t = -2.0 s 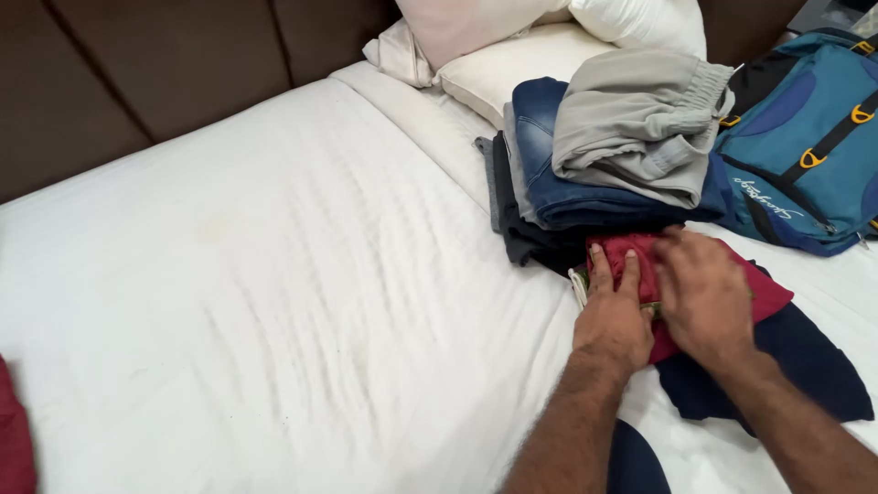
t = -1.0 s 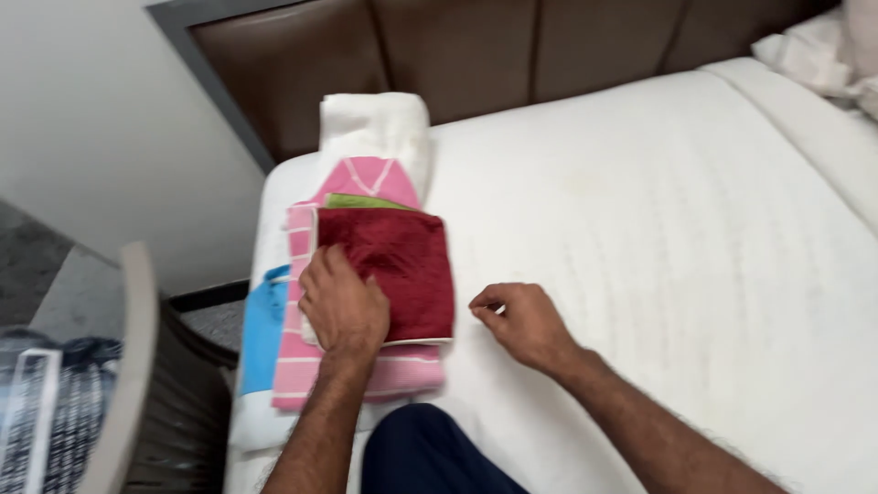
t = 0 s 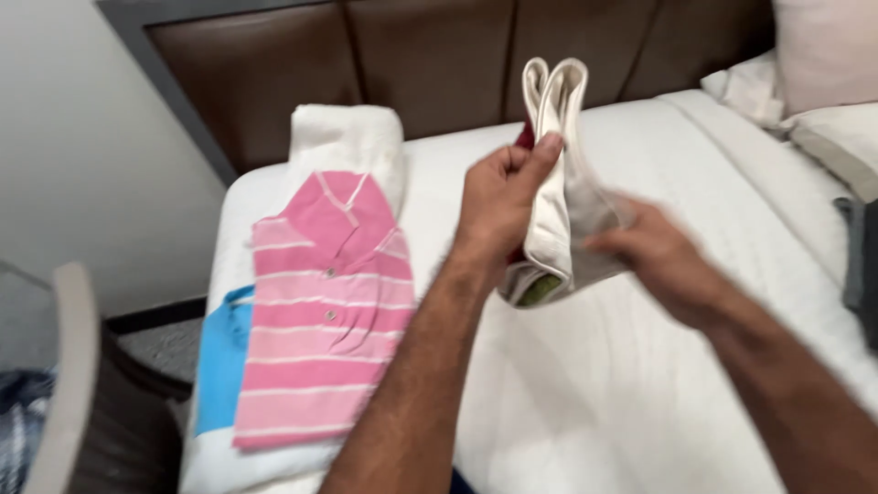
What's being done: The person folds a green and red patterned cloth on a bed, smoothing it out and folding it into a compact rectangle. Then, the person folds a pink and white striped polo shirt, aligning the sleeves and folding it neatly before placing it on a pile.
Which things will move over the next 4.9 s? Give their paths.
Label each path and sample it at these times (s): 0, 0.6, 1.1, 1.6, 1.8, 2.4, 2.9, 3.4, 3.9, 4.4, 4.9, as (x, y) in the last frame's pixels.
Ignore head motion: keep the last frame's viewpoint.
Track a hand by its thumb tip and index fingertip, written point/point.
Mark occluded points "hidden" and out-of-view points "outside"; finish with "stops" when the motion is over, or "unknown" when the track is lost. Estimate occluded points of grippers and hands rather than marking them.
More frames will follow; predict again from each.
green and red satin cushion cover: (560, 206) (611, 313) (622, 248) (686, 47) (649, 233) (653, 317) (679, 337) (662, 353) (667, 325) (612, 252) (619, 277)
left hand: (553, 142)/(549, 175) (521, 312)/(512, 303) (531, 158)/(537, 163) (526, 90)/(521, 70) (514, 305)/(507, 296) (504, 340)/(480, 338) (540, 433)/(533, 436) (627, 271)/(610, 235) (607, 222)/(591, 215) (487, 224)/(491, 239) (493, 309)/(497, 314)
right hand: (593, 240)/(568, 208) (754, 336)/(748, 319) (841, 211)/(819, 203) outside (830, 308)/(839, 287) (868, 418)/(834, 406) (861, 384)/(859, 385) (824, 390)/(823, 385) (824, 298)/(818, 288) (736, 229)/(739, 245) (732, 310)/(740, 323)

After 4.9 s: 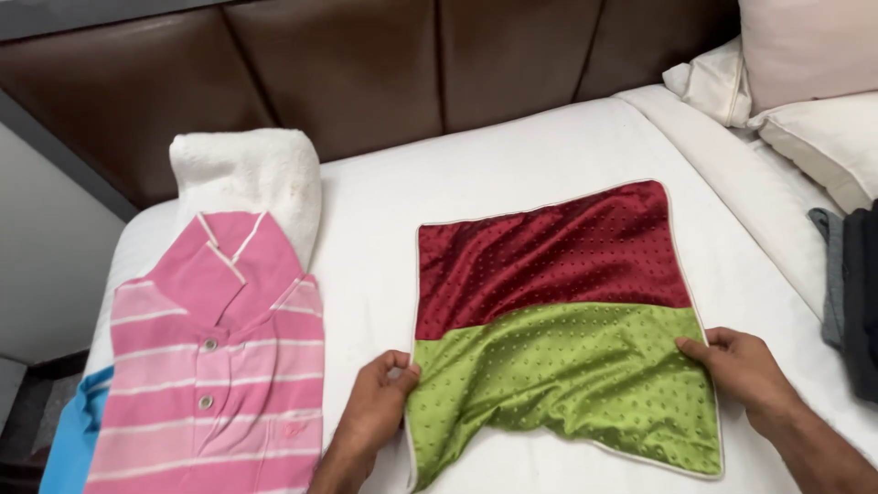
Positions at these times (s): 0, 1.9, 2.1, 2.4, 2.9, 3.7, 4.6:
green and red satin cushion cover: (556, 313) (632, 395) (636, 394) (585, 383) (592, 367) (596, 359) (588, 350)
left hand: (413, 364)/(420, 366) (365, 339)/(379, 345) (413, 293)/(413, 289) (436, 319)/(425, 329) (422, 287)/(426, 324) (417, 341)/(428, 339) (424, 275)/(433, 280)

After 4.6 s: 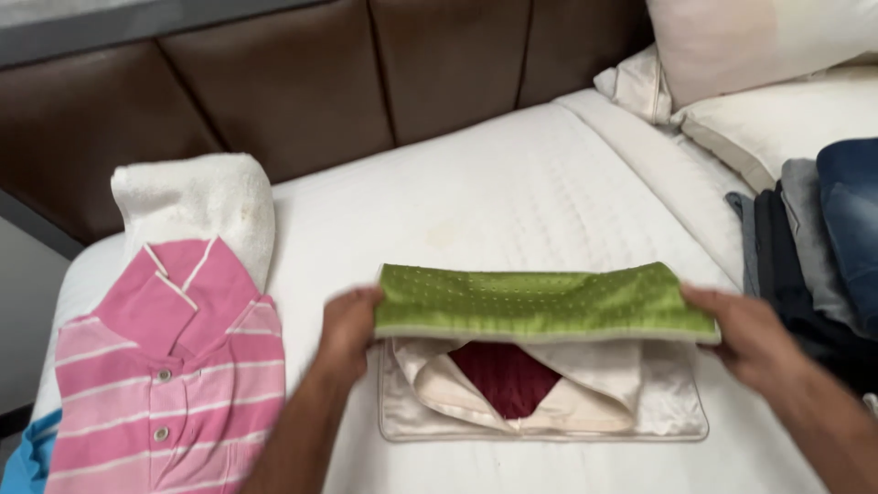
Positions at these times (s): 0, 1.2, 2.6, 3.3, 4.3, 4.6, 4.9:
green and red satin cushion cover: (538, 343) (529, 316) (528, 316) (522, 319) (537, 335) (544, 368) (547, 369)
left hand: (379, 288)/(389, 292) (404, 414)/(396, 421) (433, 299)/(395, 268) (411, 220)/(406, 212) (405, 423)/(404, 422) (424, 469)/(423, 463) (475, 466)/(463, 464)
right hand: (689, 286)/(680, 296) (693, 385)/(694, 391) (632, 326)/(668, 298) (591, 225)/(613, 213) (723, 406)/(710, 398) (719, 464)/(701, 447) (688, 479)/(668, 439)

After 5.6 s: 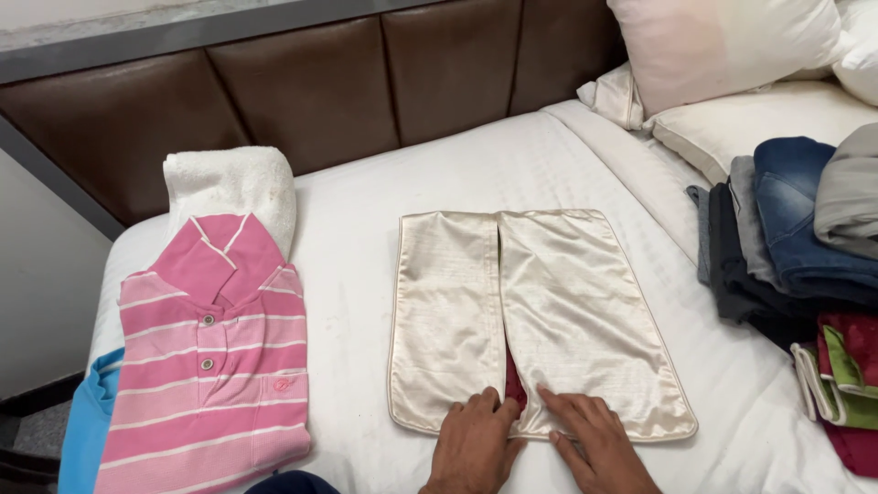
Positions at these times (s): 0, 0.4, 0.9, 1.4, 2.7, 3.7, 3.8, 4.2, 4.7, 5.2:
green and red satin cushion cover: (528, 322) (536, 345) (533, 340) (529, 338) (534, 329) (519, 280) (515, 274) (494, 280) (493, 285) (525, 349)
left hand: (518, 448)/(515, 412) (531, 459)/(528, 454) (419, 347)/(387, 330) (394, 342)/(388, 348) (442, 233)/(416, 211) (427, 178)/(418, 185) (413, 178)/(407, 195) (385, 263)/(373, 276) (361, 320)/(356, 334) (383, 416)/(362, 394)
right hand: (554, 436)/(536, 390) (564, 417)/(554, 395) (534, 428)/(519, 395) (532, 428)/(514, 388) (605, 392)/(594, 369) (598, 190)/(602, 185) (580, 177)/(582, 163) (575, 295)/(585, 265) (618, 359)/(631, 356) (694, 416)/(696, 396)

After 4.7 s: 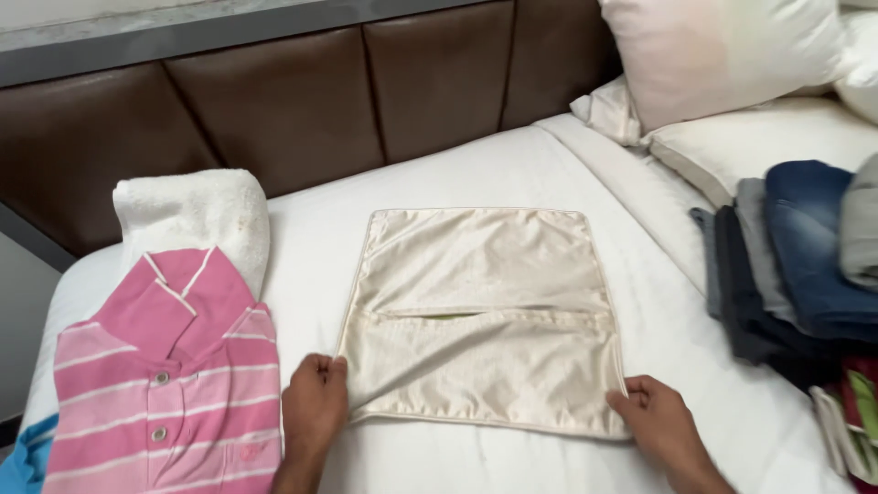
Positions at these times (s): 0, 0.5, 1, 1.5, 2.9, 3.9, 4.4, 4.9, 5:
green and red satin cushion cover: (483, 318) (517, 386) (521, 376) (521, 358) (513, 363) (543, 373) (527, 378) (535, 388) (532, 392)
left hand: (340, 362)/(335, 376) (364, 467)/(342, 441) (366, 465)/(369, 459) (368, 400)/(369, 412) (464, 446)/(437, 361) (371, 389)/(370, 397) (374, 383)/(369, 393) (376, 391)/(365, 394) (377, 400)/(364, 397)
right hand: (616, 397)/(628, 392) (695, 457)/(695, 432) (701, 440)/(690, 433) (686, 394)/(680, 401) (608, 430)/(628, 365) (699, 401)/(697, 399) (673, 387)/(675, 381) (689, 387)/(688, 392) (687, 390)/(688, 390)

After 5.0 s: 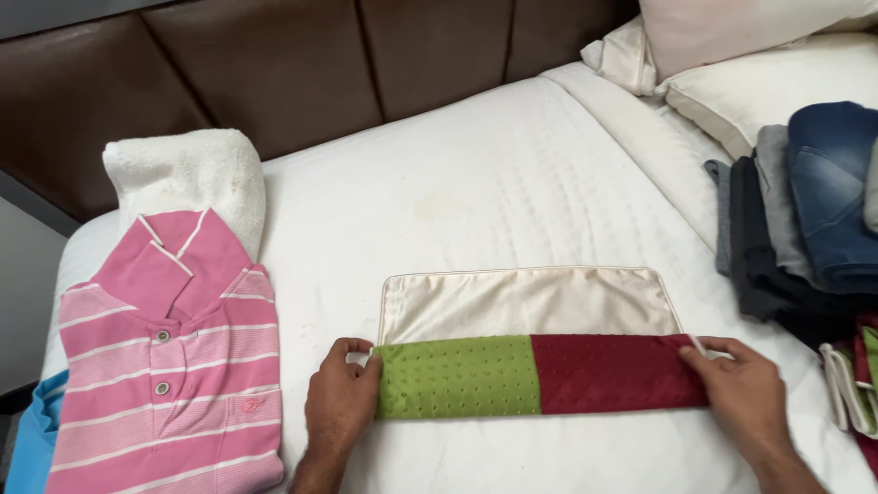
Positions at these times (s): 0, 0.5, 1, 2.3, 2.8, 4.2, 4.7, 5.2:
green and red satin cushion cover: (532, 349) (536, 344) (536, 344) (540, 369) (541, 373) (539, 373) (556, 321) (542, 353)
left hand: (377, 356)/(365, 353) (459, 373)/(440, 322) (450, 383)/(421, 315) (386, 349)/(370, 340) (468, 360)/(448, 305) (386, 362)/(366, 363) (374, 339)/(380, 315) (396, 347)/(385, 359)
right hand: (693, 347)/(695, 347) (611, 365)/(615, 315) (622, 372)/(654, 329) (682, 338)/(697, 341) (633, 345)/(641, 300) (680, 360)/(694, 355) (719, 342)/(723, 312) (743, 370)/(726, 338)

